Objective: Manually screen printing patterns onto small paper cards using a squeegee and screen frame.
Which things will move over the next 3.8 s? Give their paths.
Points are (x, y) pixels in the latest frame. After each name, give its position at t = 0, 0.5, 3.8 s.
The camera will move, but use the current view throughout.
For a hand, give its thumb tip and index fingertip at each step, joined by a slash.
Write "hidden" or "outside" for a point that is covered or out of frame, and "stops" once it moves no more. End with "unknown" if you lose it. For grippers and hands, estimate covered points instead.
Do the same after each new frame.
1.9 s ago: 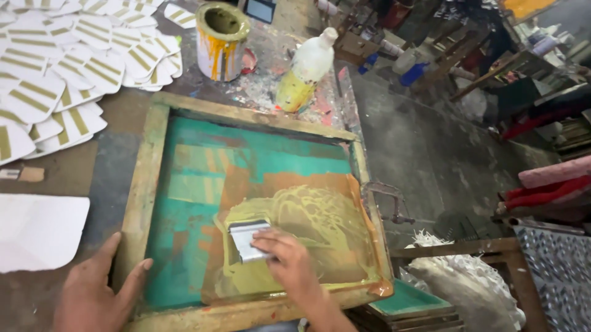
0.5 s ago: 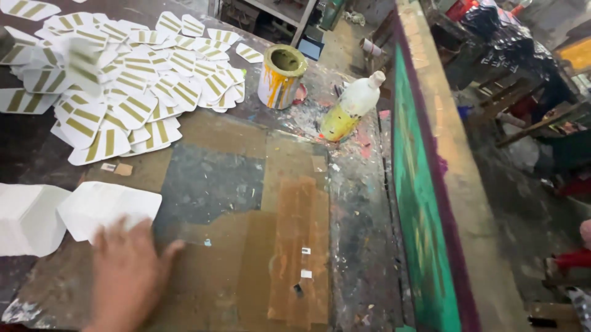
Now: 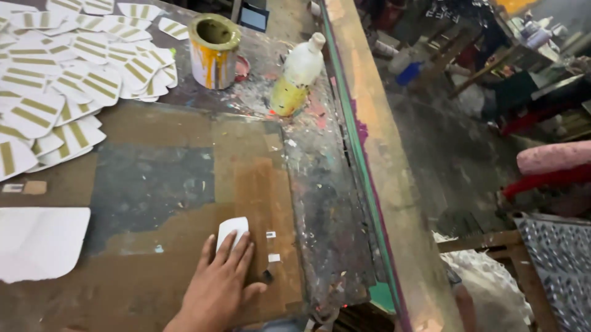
wooden screen printing frame with green mesh: hidden (325, 190) (344, 190)
small metal squeegee: hidden (402, 259) (416, 266)
small white paper card: (233, 238) (258, 244) hidden
left hand: (266, 285)/(251, 240) (258, 300)/(242, 245) (272, 312)/(258, 253)

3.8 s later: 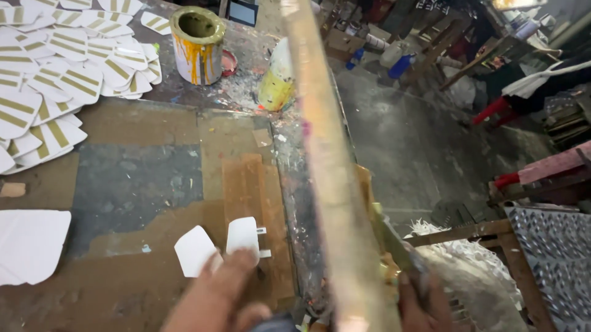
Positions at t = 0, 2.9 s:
small metal squeegee: (406, 258) (396, 250)
small white paper card: (197, 251) (239, 240)
right hand: (399, 283)/(408, 267) (406, 306)/(410, 282)

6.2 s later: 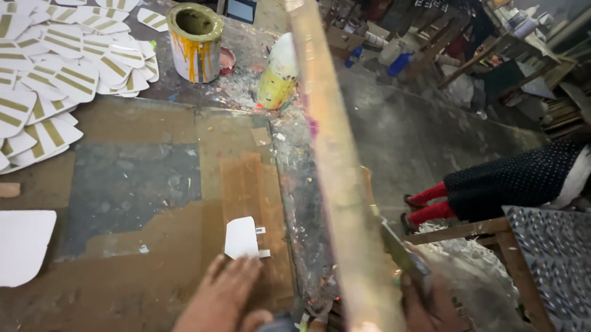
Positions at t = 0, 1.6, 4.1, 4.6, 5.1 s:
wooden screen printing frame with green mesh: (344, 184) (229, 204) hidden hidden (357, 183)
small metal squeegee: (404, 254) (225, 247) hidden hidden hidden
small white paper card: (242, 240) hidden (30, 149) stops
small white paper card: hidden hidden (117, 217) (217, 232) (235, 239)
left hand: (270, 316)/(253, 259) (117, 282)/(80, 252) (148, 235)/(140, 227) (253, 278)/(236, 230) (253, 306)/(237, 249)
right hand: (399, 281)/(406, 254) (249, 275)/(225, 258) unknown

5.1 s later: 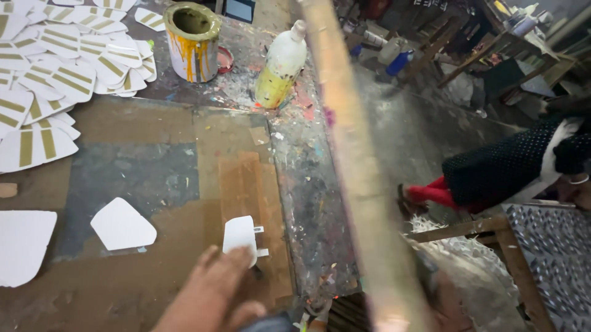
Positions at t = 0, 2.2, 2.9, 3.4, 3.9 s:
wooden screen printing frame with green mesh: (362, 184) hidden hidden (238, 201) (232, 210)
small metal squeegee: hidden hidden hidden (279, 277) (226, 248)
small white paper card: (240, 241) (72, 71) hidden hidden hidden
small white paper card: (123, 226) (123, 226) (241, 240) hidden hidden
left hand: (258, 310)/(242, 251) (127, 187)/(107, 179) (268, 311)/(259, 263) (91, 253)/(101, 229) (115, 276)/(82, 247)

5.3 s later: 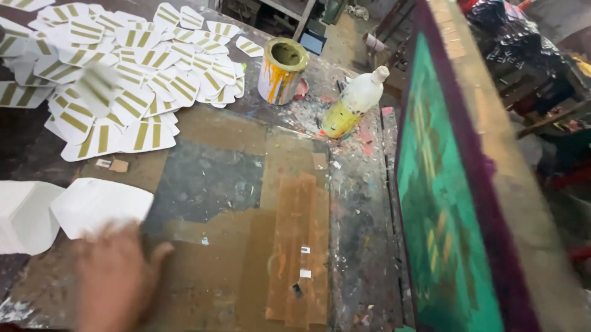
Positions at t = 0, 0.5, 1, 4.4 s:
small white paper card: (106, 207) (281, 250) (307, 258) hidden
left hand: (171, 249)/(139, 221) (304, 305)/(296, 253) (312, 331)/(304, 268) (291, 309)/(283, 246)

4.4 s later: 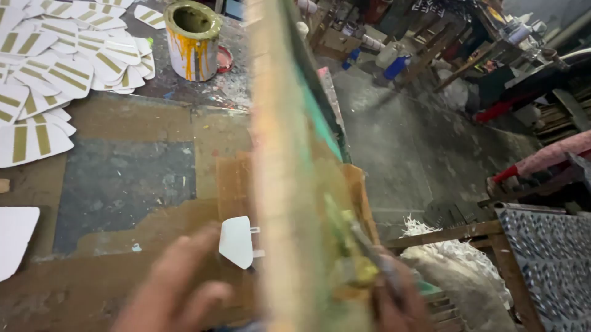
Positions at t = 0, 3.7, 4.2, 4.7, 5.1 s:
wooden screen printing frame with green mesh: (297, 184) hidden hidden (343, 188) (229, 206)
small metal squeegee: (369, 254) hidden hidden (407, 258) (259, 288)
small white paper card: hidden (97, 217) (217, 231) (237, 238) hidden
left hand: (223, 297)/(207, 236) (121, 242)/(120, 223) (254, 284)/(238, 235) (257, 315)/(242, 251) (87, 262)/(79, 243)

